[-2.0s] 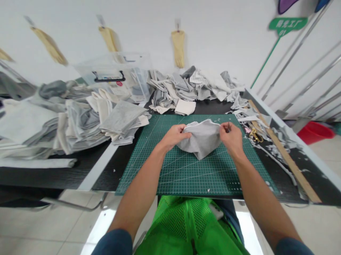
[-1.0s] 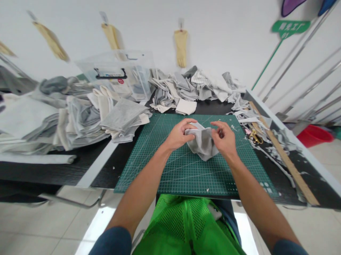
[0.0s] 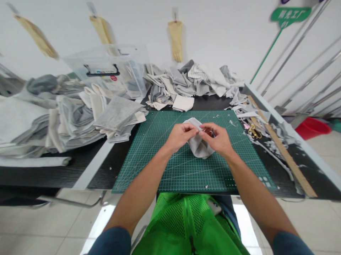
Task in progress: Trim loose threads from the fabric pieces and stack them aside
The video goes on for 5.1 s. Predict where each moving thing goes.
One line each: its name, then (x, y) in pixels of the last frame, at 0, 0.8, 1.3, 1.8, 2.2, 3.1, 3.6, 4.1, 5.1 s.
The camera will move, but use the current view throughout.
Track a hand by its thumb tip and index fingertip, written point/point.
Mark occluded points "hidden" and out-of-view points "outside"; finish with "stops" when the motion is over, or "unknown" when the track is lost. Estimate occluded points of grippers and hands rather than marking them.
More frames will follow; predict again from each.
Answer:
black thread snips: (210, 132) (207, 129) (207, 132) (206, 132) (206, 132) (206, 131) (208, 132) (211, 131) (233, 124)
left hand: (200, 131)/(198, 133) (198, 131)/(195, 131) (195, 127)/(196, 130) (197, 129)/(197, 129) (198, 131)/(199, 130) (199, 132)/(198, 128) (200, 136)/(196, 127) (201, 134)/(198, 128) (169, 135)/(169, 135)
right hand: (200, 132)/(200, 129) (202, 131)/(202, 122) (202, 132)/(198, 123) (200, 133)/(198, 126) (199, 134)/(197, 127) (199, 133)/(200, 126) (199, 133)/(200, 131) (199, 132)/(202, 134) (224, 117)/(225, 121)

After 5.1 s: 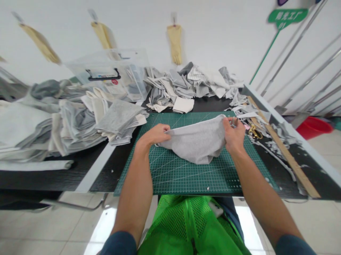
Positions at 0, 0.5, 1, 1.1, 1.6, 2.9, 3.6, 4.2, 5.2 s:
light grey fabric piece: (196, 140) (200, 136) (200, 140) (201, 140) (192, 134) (190, 133) (194, 124) (195, 142) (188, 137)
black thread snips: (233, 125) (244, 121) (230, 123) (230, 124) (225, 125) (238, 120) (243, 120) (210, 128) (203, 124)
left hand: (169, 137)/(170, 137) (161, 130)/(165, 128) (194, 141)/(194, 130) (195, 141)/(194, 129) (181, 121)/(180, 130) (158, 115)/(152, 112) (159, 115)/(159, 118) (188, 120)/(186, 125) (181, 130)/(171, 118)
right hand: (224, 118)/(225, 122) (237, 115)/(235, 118) (222, 117)/(219, 120) (221, 118)/(219, 121) (218, 123)/(218, 124) (226, 117)/(227, 114) (239, 114)/(235, 118) (206, 122)/(205, 127) (193, 124)/(196, 123)

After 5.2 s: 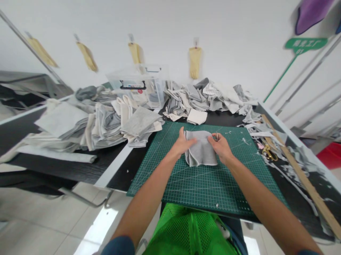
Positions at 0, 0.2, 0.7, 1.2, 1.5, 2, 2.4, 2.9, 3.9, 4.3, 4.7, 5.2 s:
light grey fabric piece: (201, 149) (194, 148) (156, 129) (141, 119) stops
black thread snips: (216, 137) (206, 137) (170, 124) (171, 122) (172, 121) (203, 125) (206, 129) (226, 131) (230, 147) (233, 141) (225, 144) (228, 144)
cream fabric piece: (197, 116) (197, 116) (197, 116) (197, 116) (197, 116) (197, 116) (201, 119) (206, 130) (209, 132) (204, 152) (205, 160) (204, 154)
folded grey fabric piece: hidden hidden hidden hidden hidden hidden hidden (198, 124) (198, 133) stops
left hand: (195, 141)/(186, 129) (186, 149)/(186, 135) (148, 129)/(147, 126) (144, 126)/(147, 125) (156, 124)/(159, 122) (190, 119)/(190, 117) (198, 117)/(200, 115) (190, 126)/(194, 121) (199, 136)/(199, 135) (196, 145)/(195, 139) (210, 148)/(207, 132) (203, 141)/(203, 133)
right hand: (207, 136)/(209, 136) (197, 141)/(198, 131) (164, 125)/(164, 127) (152, 118)/(149, 116) (171, 119)/(169, 120) (201, 123)/(199, 124) (201, 130)/(204, 124) (220, 129)/(218, 132) (232, 134)/(224, 140) (221, 140)/(222, 143) (212, 145)/(212, 142) (220, 140)/(216, 141)

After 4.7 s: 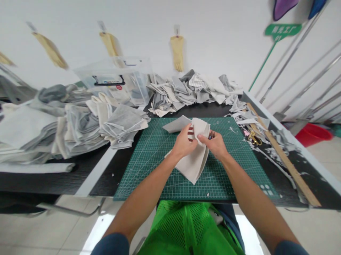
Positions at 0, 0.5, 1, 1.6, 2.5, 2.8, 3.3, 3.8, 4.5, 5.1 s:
black thread snips: (212, 135) (215, 134) (214, 133) (214, 132) (204, 138) (204, 137) (203, 138) (203, 138) (208, 136) (215, 139)
cream fabric piece: (194, 153) (192, 148) (193, 156) (193, 158) (192, 162) (191, 162) (191, 162) (191, 163) (192, 162) (193, 157)
left hand: (198, 140)/(194, 125) (190, 134)/(189, 126) (186, 130)/(188, 129) (192, 133)/(195, 131) (193, 132)/(195, 134) (194, 135)/(195, 136) (195, 136)/(197, 137) (195, 136)/(197, 137) (195, 135)/(196, 135) (184, 132)/(183, 131)
right hand: (199, 137)/(199, 135) (206, 132)/(203, 133) (207, 134)/(210, 129) (207, 132)/(212, 118) (197, 138)/(197, 132) (196, 139)/(196, 133) (197, 139)/(196, 134) (197, 139)/(196, 135) (201, 135)/(201, 131) (212, 144)/(214, 139)

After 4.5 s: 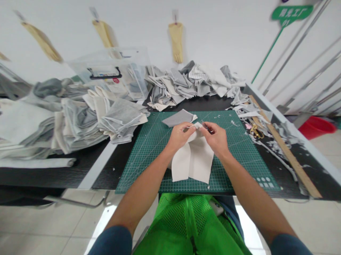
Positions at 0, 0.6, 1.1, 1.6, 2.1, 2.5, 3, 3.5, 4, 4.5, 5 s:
black thread snips: (208, 129) (215, 133) (212, 133) (207, 129) (206, 130) (206, 129) (206, 129) (204, 131) stops
cream fabric piece: (192, 155) (193, 151) (192, 153) (192, 154) (190, 157) (186, 159) (183, 161) stops
left hand: (195, 128)/(196, 128) (184, 126)/(183, 125) (183, 129)/(190, 123) (200, 133)/(198, 126) (193, 127)/(194, 134) (193, 127)/(191, 135) (198, 130)/(197, 129) (199, 131)/(199, 128) (200, 131)/(200, 130) (198, 130)/(198, 125) (198, 130)/(198, 126)
right hand: (201, 129)/(201, 124) (213, 137)/(214, 133) (210, 137)/(210, 136) (200, 130)/(202, 125) (200, 132)/(200, 125) (199, 130)/(199, 122) (200, 131)/(200, 120) (200, 131)/(198, 124) stops

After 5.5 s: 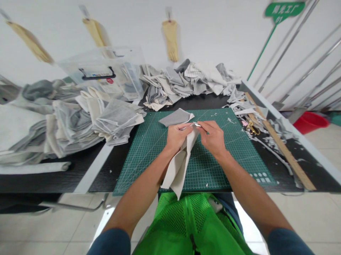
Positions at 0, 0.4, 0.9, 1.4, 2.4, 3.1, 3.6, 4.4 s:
black thread snips: (201, 127) (200, 129) (203, 129) (201, 131) (227, 122) (209, 128) (208, 128) (199, 128)
cream fabric piece: (180, 160) (180, 160) (185, 154) (186, 151) (200, 128) (198, 135) (197, 136) (197, 137)
left hand: (193, 128)/(193, 124) (194, 128)/(193, 124) (189, 123)/(188, 119) (185, 120)/(195, 127) (189, 125)/(186, 124) (195, 130)/(190, 121) stops
right hand: (199, 128)/(195, 123) (197, 129)/(194, 124) (194, 133)/(197, 121) (194, 133)/(202, 112) (220, 120)/(225, 118) (201, 126)/(200, 125) (200, 127)/(201, 120) (196, 130)/(193, 123)

